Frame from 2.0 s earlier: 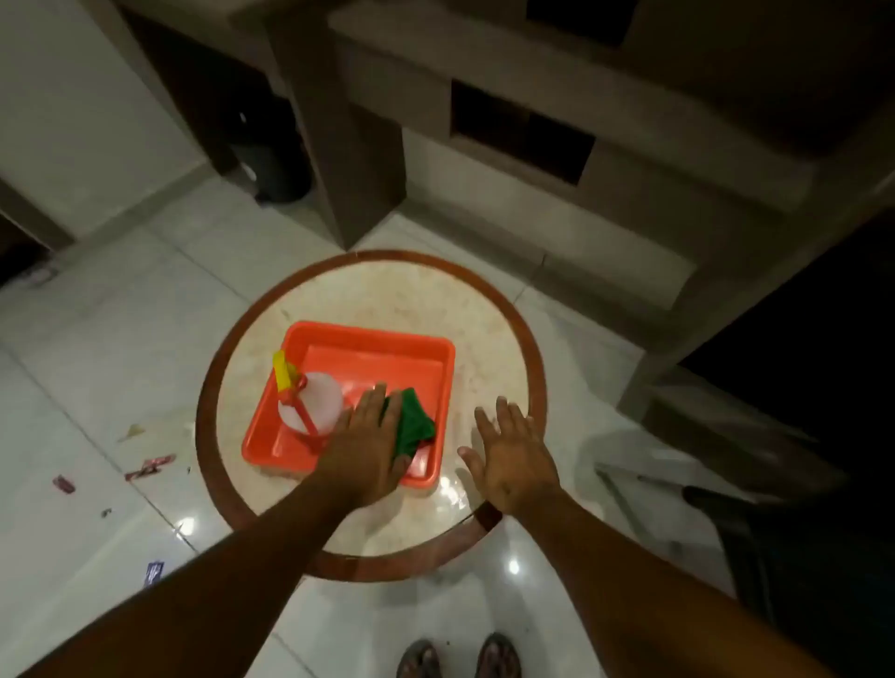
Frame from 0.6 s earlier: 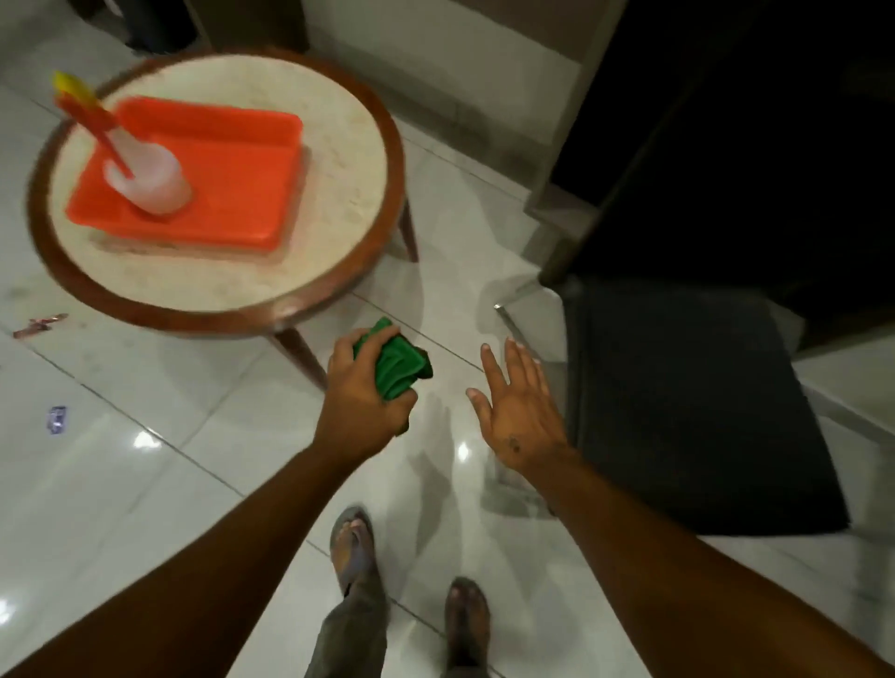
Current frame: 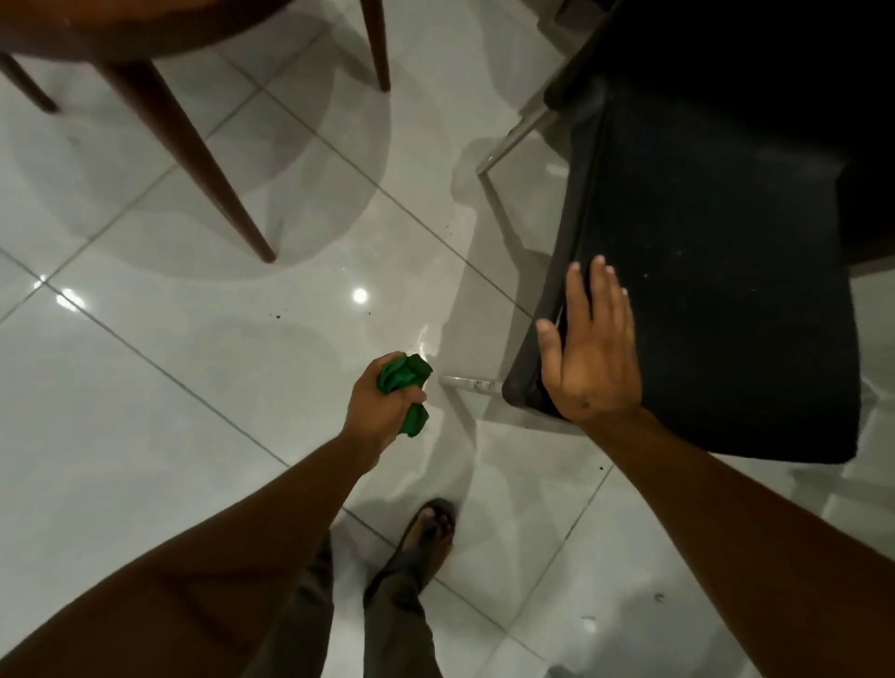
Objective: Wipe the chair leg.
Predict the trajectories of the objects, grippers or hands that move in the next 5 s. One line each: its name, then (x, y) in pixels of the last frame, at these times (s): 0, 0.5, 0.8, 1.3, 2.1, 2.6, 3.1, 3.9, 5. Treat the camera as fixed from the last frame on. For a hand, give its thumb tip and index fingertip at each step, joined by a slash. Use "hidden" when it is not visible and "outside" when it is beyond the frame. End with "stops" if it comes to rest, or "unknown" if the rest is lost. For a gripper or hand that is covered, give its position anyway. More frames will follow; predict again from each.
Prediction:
green cloth: (407, 383) (466, 373) (479, 373) (470, 371) (482, 385) (473, 374) (494, 367) (490, 375) (485, 136)
left hand: (420, 403)/(413, 365) (450, 343)/(465, 359) (459, 355)/(474, 365) (457, 360)/(456, 359) (468, 378)/(465, 369) (465, 365)/(465, 368) (488, 364)/(490, 350) (496, 356)/(495, 363) (489, 112)/(471, 120)
right hand: (544, 317)/(578, 266) (554, 316)/(584, 265) (555, 317)/(586, 266) (555, 317)/(587, 265) (553, 319)/(583, 267) (555, 319)/(585, 268) (553, 320)/(585, 269) (552, 319)/(585, 266) (581, 156)/(612, 106)

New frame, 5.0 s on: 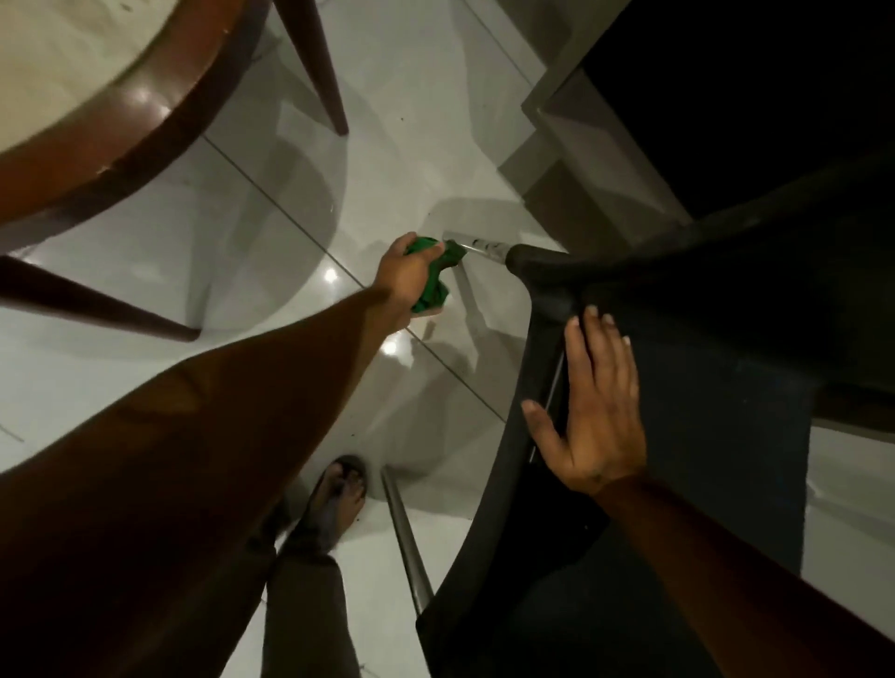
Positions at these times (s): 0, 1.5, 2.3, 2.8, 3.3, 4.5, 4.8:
green cloth: (435, 273) (486, 250) (479, 247) (492, 247) (519, 245) (471, 248) (464, 245)
left hand: (441, 250)/(422, 242) (486, 236)/(485, 226) (484, 235)/(495, 232) (491, 242)/(502, 239) (520, 196)/(529, 233) (486, 227)/(476, 242) (481, 223)/(476, 234)

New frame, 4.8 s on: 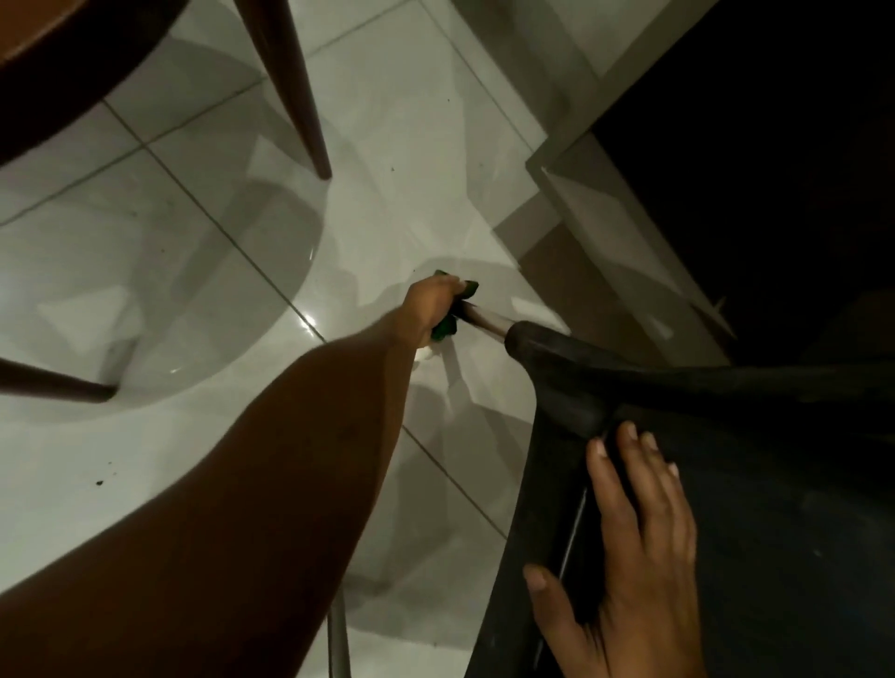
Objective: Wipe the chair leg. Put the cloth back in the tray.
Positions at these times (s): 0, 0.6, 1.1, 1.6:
green cloth: (450, 309) (466, 325) hidden outside
left hand: (472, 285)/(465, 297) (487, 288)/(487, 283) unknown
right hand: (527, 551)/(590, 429) (485, 561)/(562, 438) unknown

